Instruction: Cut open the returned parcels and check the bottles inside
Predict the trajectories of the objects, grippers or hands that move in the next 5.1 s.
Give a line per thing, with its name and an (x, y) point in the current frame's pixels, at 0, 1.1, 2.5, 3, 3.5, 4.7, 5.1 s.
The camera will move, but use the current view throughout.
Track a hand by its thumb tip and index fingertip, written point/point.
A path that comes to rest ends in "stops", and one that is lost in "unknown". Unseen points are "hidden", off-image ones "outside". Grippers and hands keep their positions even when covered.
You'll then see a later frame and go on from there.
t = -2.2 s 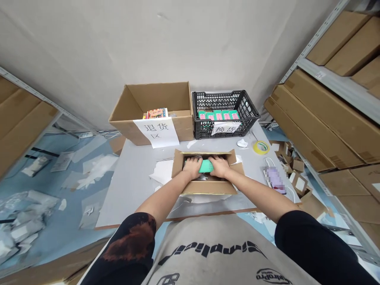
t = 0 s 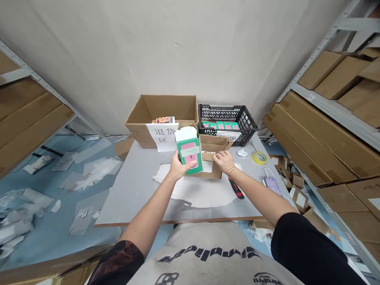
green and pink bottle carton: (189, 150) (204, 170) (213, 164) (217, 167) (215, 165) (215, 171) (211, 180)
left hand: (196, 163)/(189, 150) (196, 176)/(195, 165) (206, 180)/(203, 169) (215, 185)/(208, 161) (211, 182)/(204, 165) (201, 180)/(205, 166) (203, 185)/(204, 172)
right hand: (218, 158)/(214, 159) (221, 173)/(218, 162) (216, 167)/(212, 168) unknown

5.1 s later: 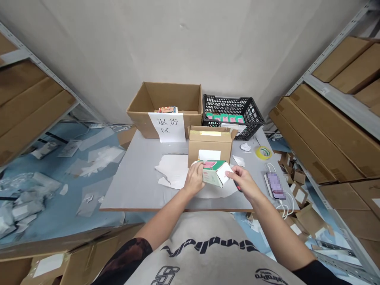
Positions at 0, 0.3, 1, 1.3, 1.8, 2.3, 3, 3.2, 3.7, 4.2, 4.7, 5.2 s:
green and pink bottle carton: (214, 173) (208, 171) (201, 171) (200, 170) (202, 166) (206, 159) (210, 156) (212, 154) (213, 153) (208, 160) (190, 162) (174, 166)
pale green bottle with steel lid: hidden hidden hidden hidden hidden hidden hidden hidden hidden (228, 173) (236, 161) (223, 170)
left hand: (205, 177)/(206, 164) (202, 176)/(200, 165) (192, 172)/(193, 165) (194, 172)/(191, 164) (196, 167)/(196, 161) (197, 158)/(202, 157) (208, 156)/(217, 156) (209, 156)/(222, 157) (205, 150)/(216, 151) (195, 159)/(201, 153) (183, 170)/(182, 159) (177, 169)/(165, 167)
right hand: (227, 172)/(233, 176) (216, 170)/(226, 173) (213, 169)/(219, 175) (221, 178)/(223, 179) (218, 176)/(216, 171) (221, 176)/(223, 172) (213, 177)/(217, 167) (215, 174)/(220, 163) unknown

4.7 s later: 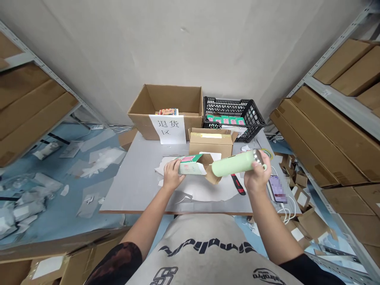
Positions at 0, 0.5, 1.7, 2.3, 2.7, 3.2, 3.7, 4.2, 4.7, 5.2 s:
green and pink bottle carton: (191, 165) (175, 168) (179, 165) stops
pale green bottle with steel lid: (236, 164) (223, 174) (189, 172) (184, 172) (184, 168) (186, 171) (197, 168) (207, 170) stops
left hand: (184, 172)/(182, 161) (177, 172)/(165, 169) (195, 177)/(187, 166) (180, 176)/(191, 173) (183, 174)/(187, 166) (183, 174)/(188, 166) (194, 168)/(198, 165) (205, 169)/(203, 161) (206, 172)/(203, 161) (209, 174)/(202, 162)
right hand: (252, 162)/(255, 152) (231, 160)/(234, 151) (188, 168)/(195, 160) (181, 170)/(192, 163) (185, 165)/(189, 162) (188, 166)/(190, 163) (199, 166)/(201, 160) (211, 163)/(211, 161) (208, 164)/(207, 160) (203, 168)/(206, 159)

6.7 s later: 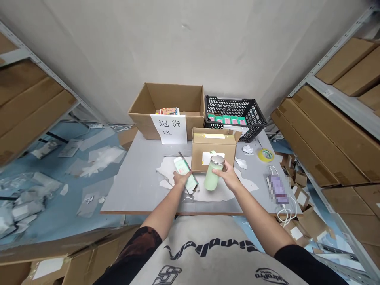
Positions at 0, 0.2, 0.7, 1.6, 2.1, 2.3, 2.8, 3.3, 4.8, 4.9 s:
green and pink bottle carton: (185, 174) (183, 175) (201, 177) (205, 181) (198, 188) (198, 187) (197, 191) (199, 193) (201, 190) (201, 190)
pale green bottle with steel lid: (214, 173) (214, 176) (215, 181) (224, 170) (216, 176) (219, 174) (213, 180) (202, 190) hidden hidden
left hand: (190, 173)/(180, 171) (187, 174)/(176, 171) (201, 186)/(195, 173) (212, 186)/(203, 167) (204, 193)/(195, 175) (203, 193)/(196, 176) (203, 195)/(198, 179) (203, 197)/(197, 180) (197, 195)/(202, 186) (197, 195)/(202, 187)
right hand: (213, 171)/(214, 160) (214, 173)/(215, 162) (220, 171)/(211, 167) (230, 168)/(235, 159) (219, 177)/(226, 165) (227, 171)/(232, 161) (216, 181)/(223, 170) (202, 198)/(202, 182) (204, 189)/(201, 185) (204, 190)/(201, 187)

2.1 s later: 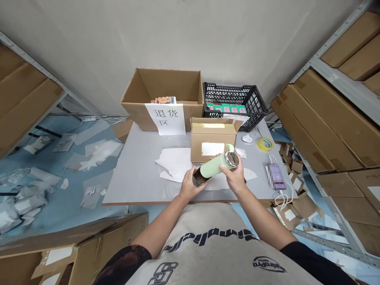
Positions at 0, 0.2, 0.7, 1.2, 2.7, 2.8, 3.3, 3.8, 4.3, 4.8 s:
pale green bottle with steel lid: (217, 165) (220, 164) (214, 170) (202, 180) hidden hidden hidden hidden hidden hidden
left hand: (205, 183)/(195, 166) (204, 183)/(196, 166) (204, 184)/(198, 169) (204, 186)/(198, 170) (198, 184)/(202, 176) (198, 184)/(202, 177) (197, 183)/(203, 178) (199, 184)/(205, 178) (201, 188)/(204, 176) (203, 188)/(196, 170)
right hand: (221, 167)/(228, 155) (228, 160)/(233, 151) (217, 170)/(225, 160) (203, 187)/(203, 172) (205, 179)/(202, 175) (205, 180)/(202, 176) (204, 177)/(202, 175) (203, 179)/(202, 176) (210, 173)/(215, 166) (198, 188)/(197, 174)

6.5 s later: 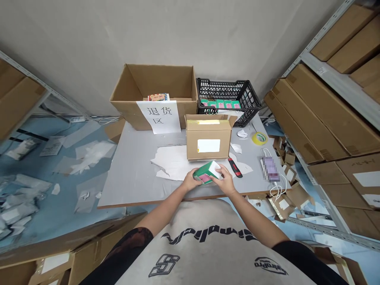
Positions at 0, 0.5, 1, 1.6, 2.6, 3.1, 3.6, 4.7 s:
small brown cardboard shipping box: (208, 138) (208, 138) (208, 138) (208, 138) (208, 138) (208, 138) (208, 138) (263, 114)
green and pink bottle carton: (208, 173) (215, 161) (216, 133) (248, 96) (237, 93) (208, 102) (210, 97) (209, 93)
left hand: (202, 183)/(200, 169) (201, 171)/(193, 158) (212, 149)/(204, 139) (245, 107)/(239, 103) (236, 92)/(232, 87) (212, 102)/(205, 97) (212, 99)/(210, 93) (237, 114)/(231, 100)
right hand: (212, 177)/(215, 172) (229, 162)/(235, 157) (218, 132)/(230, 111) (251, 87)/(256, 80) (236, 85)/(237, 88) unknown

